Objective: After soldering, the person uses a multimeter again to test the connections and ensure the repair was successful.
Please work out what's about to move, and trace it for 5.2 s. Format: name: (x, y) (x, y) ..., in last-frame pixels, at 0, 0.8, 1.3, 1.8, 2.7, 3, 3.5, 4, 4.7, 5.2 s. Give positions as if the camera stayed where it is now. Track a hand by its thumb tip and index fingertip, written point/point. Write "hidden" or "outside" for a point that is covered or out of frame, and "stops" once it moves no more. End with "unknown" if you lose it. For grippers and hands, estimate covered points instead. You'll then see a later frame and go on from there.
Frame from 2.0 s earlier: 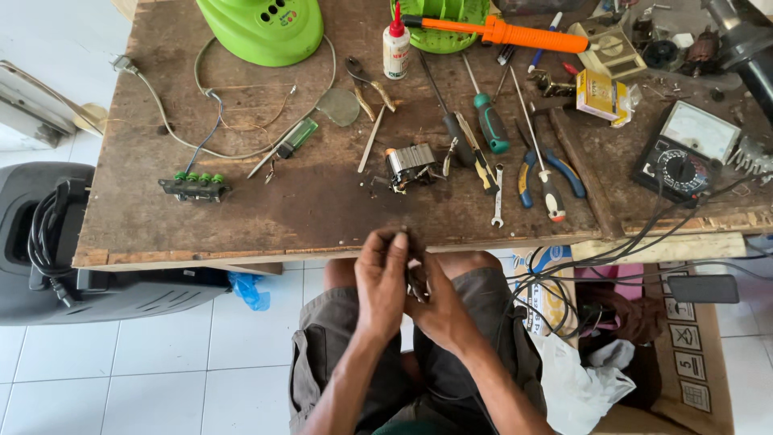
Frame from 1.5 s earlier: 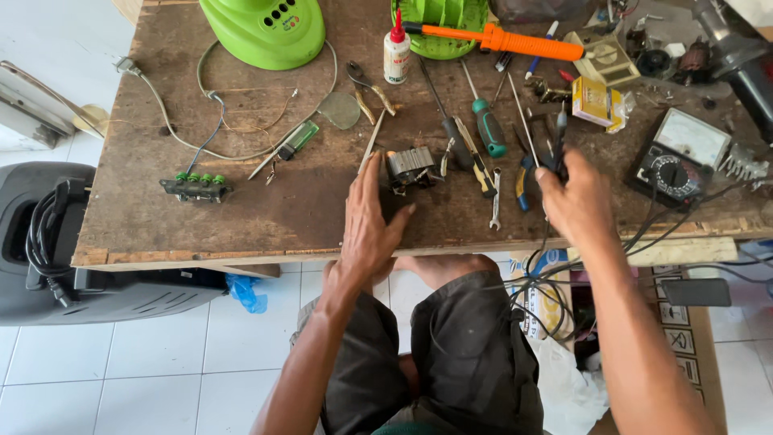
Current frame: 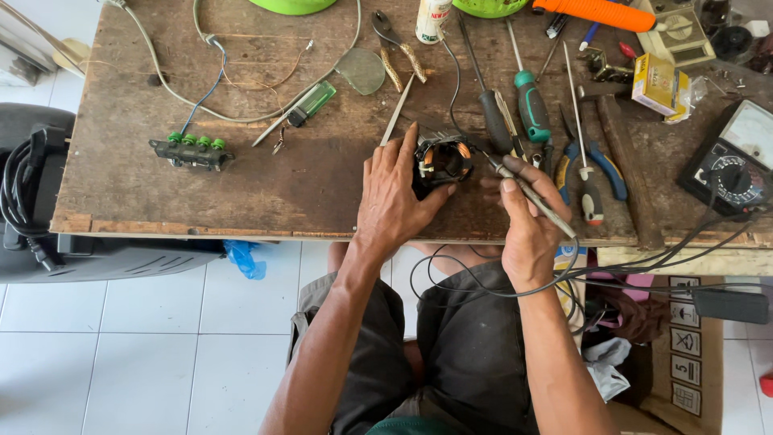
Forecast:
motor stator with copper coils: (442, 162) (441, 161) (444, 162) (444, 165) (429, 170) (431, 169) (431, 163) (445, 166) stops
grey multimeter probe: (531, 197) (524, 213) (541, 219) (477, 206) (471, 204) (472, 204) (502, 199) (508, 164) (524, 141) (532, 193)
left hand: (452, 194)/(414, 127) (431, 204)/(395, 129) (441, 204)/(398, 131) (446, 191)/(423, 130) (462, 191)/(414, 137) (454, 185)/(412, 137) (456, 182)/(412, 133) (454, 181)/(427, 138) (447, 177)/(430, 136) (449, 173)/(429, 133)
right hand: (506, 180)/(505, 163) (509, 181)/(512, 156) (532, 195)/(549, 173) (450, 190)/(471, 156) (450, 192)/(462, 166) (450, 190)/(461, 165) (487, 180)/(493, 145) (473, 150)/(478, 135) (470, 135)/(471, 132) (485, 164)/(484, 159)

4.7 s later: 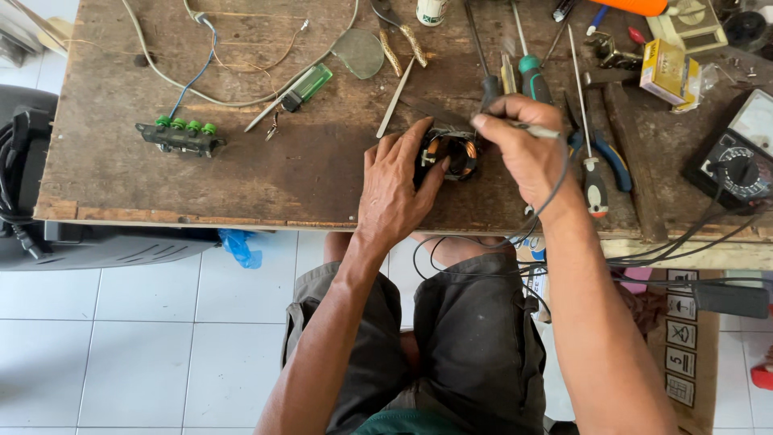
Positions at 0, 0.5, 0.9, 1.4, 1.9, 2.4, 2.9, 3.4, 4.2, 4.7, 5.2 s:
grey multimeter probe: (529, 128) (536, 182) (525, 188) (542, 197) (518, 157) (516, 174) (510, 168) (507, 169) (525, 176) (515, 172) (515, 172)
left hand: (448, 165)/(431, 121) (450, 160)/(430, 119) (455, 173)/(427, 121) (457, 185)/(427, 121) (454, 195)/(430, 120) (457, 182)/(424, 120) (457, 178)/(426, 118) (457, 180)/(426, 118) (458, 192)/(428, 126) (457, 185)/(427, 120) (457, 185)/(428, 122)
right hand: (473, 121)/(474, 118) (488, 151)/(486, 147) (492, 172)/(490, 149) (516, 168)/(512, 148) (482, 142)/(487, 129) (481, 155)/(488, 130) (483, 154)/(491, 130) (484, 152)/(491, 129) (499, 159)/(501, 135) (485, 162)/(491, 141) (488, 159)/(491, 137)

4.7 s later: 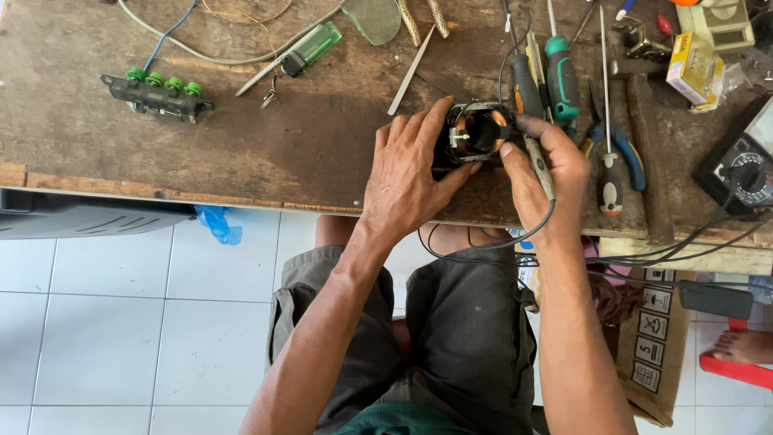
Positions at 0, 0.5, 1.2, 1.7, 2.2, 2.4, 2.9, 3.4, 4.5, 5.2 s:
motor stator with copper coils: (477, 130) (478, 132) (477, 134) (480, 144) (476, 142) (476, 138) (476, 134) (476, 134) (467, 130) (459, 128)
grey multimeter probe: (537, 164) (537, 163) (534, 166) (532, 186) (527, 190) (528, 188) (529, 185) (543, 164) (532, 181) (527, 182)
left hand: (476, 174)/(450, 99) (475, 174)/(451, 101) (473, 174)/(454, 98) (471, 179)/(469, 96) (472, 178)/(458, 96) (474, 173)/(452, 96) (477, 165)/(449, 98) (479, 163)/(450, 99) (455, 148)/(440, 100) (442, 140)/(433, 95)
right hand: (506, 150)/(514, 128) (509, 147)/(515, 124) (503, 148)/(514, 124) (498, 166)/(511, 142) (496, 168)/(508, 147) (497, 163)/(509, 143) (500, 166)/(513, 139) (532, 142)/(543, 110) (521, 147)/(534, 115) (518, 147)/(529, 115)

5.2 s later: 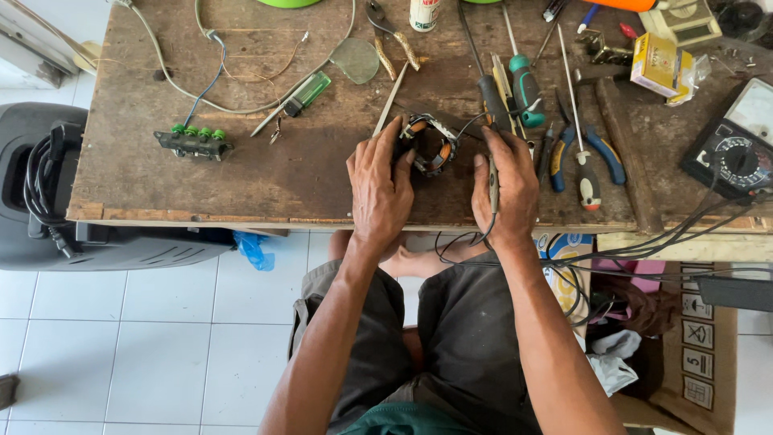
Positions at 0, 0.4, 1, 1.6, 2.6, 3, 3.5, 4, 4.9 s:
left hand: (414, 155)/(400, 119) (447, 172)/(402, 115) (443, 165)/(404, 119) (440, 164)/(404, 120) (448, 170)/(404, 118) stops

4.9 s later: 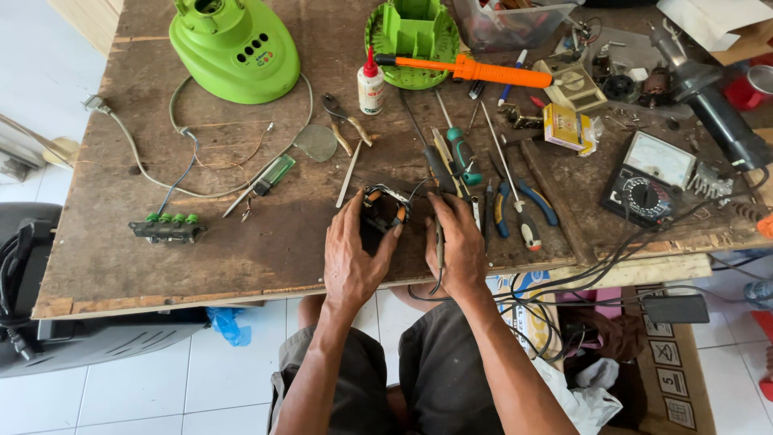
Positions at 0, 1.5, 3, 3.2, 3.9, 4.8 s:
motor stator with copper coils: (385, 208) (384, 211) (370, 203) (372, 200) (378, 204) (407, 205)
left hand: (403, 230)/(361, 192) (400, 234)/(360, 191) (368, 214)/(333, 184) (362, 211)/(343, 183) (397, 231)/(348, 186) (398, 235)/(381, 212)

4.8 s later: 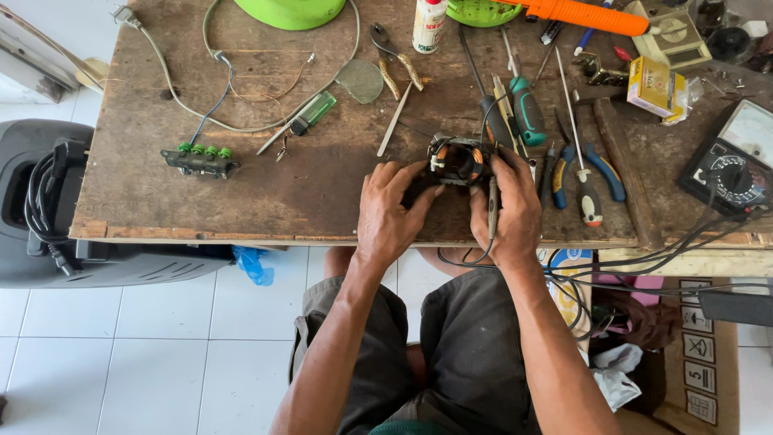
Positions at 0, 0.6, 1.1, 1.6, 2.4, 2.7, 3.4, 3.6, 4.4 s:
grey multimeter probe: (493, 207) (491, 205) (495, 208) (498, 207) (507, 205) (514, 195) (502, 190) stops
left hand: (443, 193)/(427, 166) (442, 195)/(430, 184) (454, 206)/(429, 149) (458, 213)/(430, 150) (457, 198)/(421, 157) (455, 194)/(418, 160) (462, 203)/(430, 151) (460, 207)/(434, 161) (458, 204)/(433, 166)
right hand: (476, 184)/(488, 154) (470, 178)/(486, 153) (473, 180)/(482, 155) (478, 177)/(485, 156) (490, 175)/(497, 151) (498, 176)/(504, 151) (477, 163)/(484, 153) stops

